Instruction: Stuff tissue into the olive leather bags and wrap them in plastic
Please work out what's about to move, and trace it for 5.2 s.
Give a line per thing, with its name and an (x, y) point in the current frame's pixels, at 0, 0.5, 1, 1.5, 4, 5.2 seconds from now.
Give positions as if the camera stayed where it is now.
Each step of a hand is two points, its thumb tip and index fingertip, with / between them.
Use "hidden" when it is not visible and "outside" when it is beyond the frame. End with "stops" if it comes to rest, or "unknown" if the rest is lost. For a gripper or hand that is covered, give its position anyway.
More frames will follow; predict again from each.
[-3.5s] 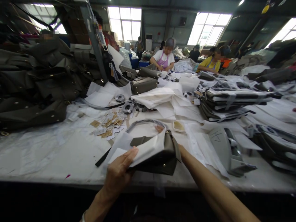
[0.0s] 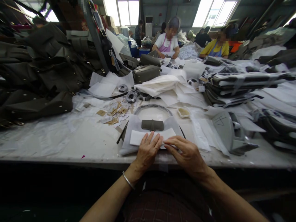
clear plastic strip: (163, 162) (163, 162) (163, 162) (163, 162) hidden (161, 132)
right hand: (165, 147)/(163, 147) (164, 121)/(163, 124) (161, 119)/(163, 119) (158, 118)/(161, 116) unknown

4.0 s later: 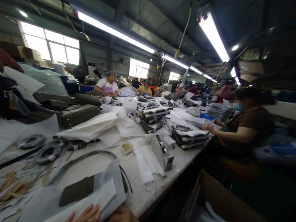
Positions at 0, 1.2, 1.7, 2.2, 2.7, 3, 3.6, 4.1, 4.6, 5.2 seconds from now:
olive leather bag with white foam wrapping: hidden (66, 219) (75, 214) (74, 215) (77, 213) (76, 214) (76, 215) (78, 214) (80, 214) (77, 216)
clear plastic strip: hidden (96, 194) (96, 193) (97, 196) (98, 198) (97, 199) (98, 196) (99, 197) (101, 197) (103, 195)

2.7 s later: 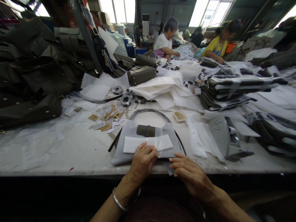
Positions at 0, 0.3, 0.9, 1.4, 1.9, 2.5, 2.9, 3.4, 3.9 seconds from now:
left hand: (156, 155)/(159, 157) (158, 158)/(161, 156) (159, 162)/(168, 155) (160, 158)/(166, 155) (161, 158)/(167, 156) (161, 152)/(162, 155) (165, 163)/(168, 154) (163, 164)/(168, 159) (165, 163)/(167, 155)
right hand: (178, 172)/(172, 176) (173, 160)/(168, 162) (168, 154)/(164, 156) (170, 160)/(166, 161) (174, 170)/(171, 176) (164, 146)/(166, 149) stops

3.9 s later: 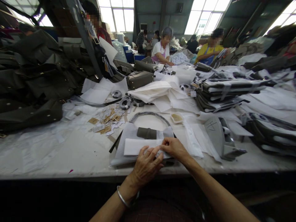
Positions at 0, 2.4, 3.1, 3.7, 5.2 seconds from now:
olive leather bag with white foam wrapping: (145, 144) (145, 144) (145, 145) (145, 145) (152, 142)
clear plastic strip: (160, 142) (161, 141) (160, 147) (162, 143) (167, 139)
left hand: (163, 163)/(164, 155) (165, 163)/(164, 154) (165, 168)/(165, 154) (165, 166)/(165, 154) (139, 153)/(142, 146)
right hand: (161, 146)/(163, 148) (224, 162)/(226, 168) (162, 149)/(162, 149) (160, 140)/(157, 132) (155, 155)/(151, 140)

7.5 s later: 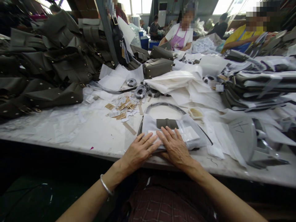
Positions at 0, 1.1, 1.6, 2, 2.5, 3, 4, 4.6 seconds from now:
left hand: (154, 154)/(161, 143) (152, 143)/(159, 135) (150, 144)/(156, 140) (146, 147)/(153, 141) (147, 147)/(152, 140) stops
right hand: (161, 150)/(158, 132) (156, 145)/(156, 131) (157, 146)/(158, 138) (193, 113)/(194, 110) (219, 120)/(220, 122) (224, 124)/(223, 114) (225, 127)/(220, 120) (224, 131)/(222, 130)

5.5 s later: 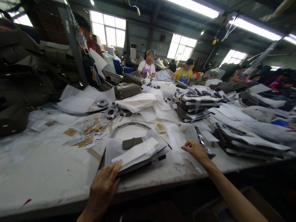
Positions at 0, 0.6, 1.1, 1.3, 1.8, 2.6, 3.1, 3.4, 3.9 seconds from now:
olive leather bag with white foam wrapping: (134, 154) (128, 144) (128, 142) (126, 141) (122, 138) (122, 138) (132, 145) (136, 146) (136, 155)
clear plastic strip: (150, 148) (142, 135) (139, 135) (137, 133) (130, 128) (130, 130) (145, 140) (154, 144) (154, 151)
clear plastic strip: (178, 147) (157, 179) (154, 167) (151, 166) (143, 161) (139, 174) (139, 171) (144, 190) (121, 203)
left hand: (116, 173)/(121, 162) (110, 164)/(109, 151) (107, 165)/(105, 152) (106, 165)/(103, 152) (106, 163)/(100, 152) (105, 165)/(99, 153) (109, 168)/(111, 154) (117, 165)/(123, 151) (119, 176)/(128, 166)
right hand: (183, 147)/(186, 149) (150, 166)/(151, 168) (146, 145)/(141, 145) (143, 139)/(136, 135) (149, 165)/(146, 164) (143, 137)/(139, 131) (144, 178)/(143, 168) (137, 174)/(136, 183) (145, 136)/(144, 138)

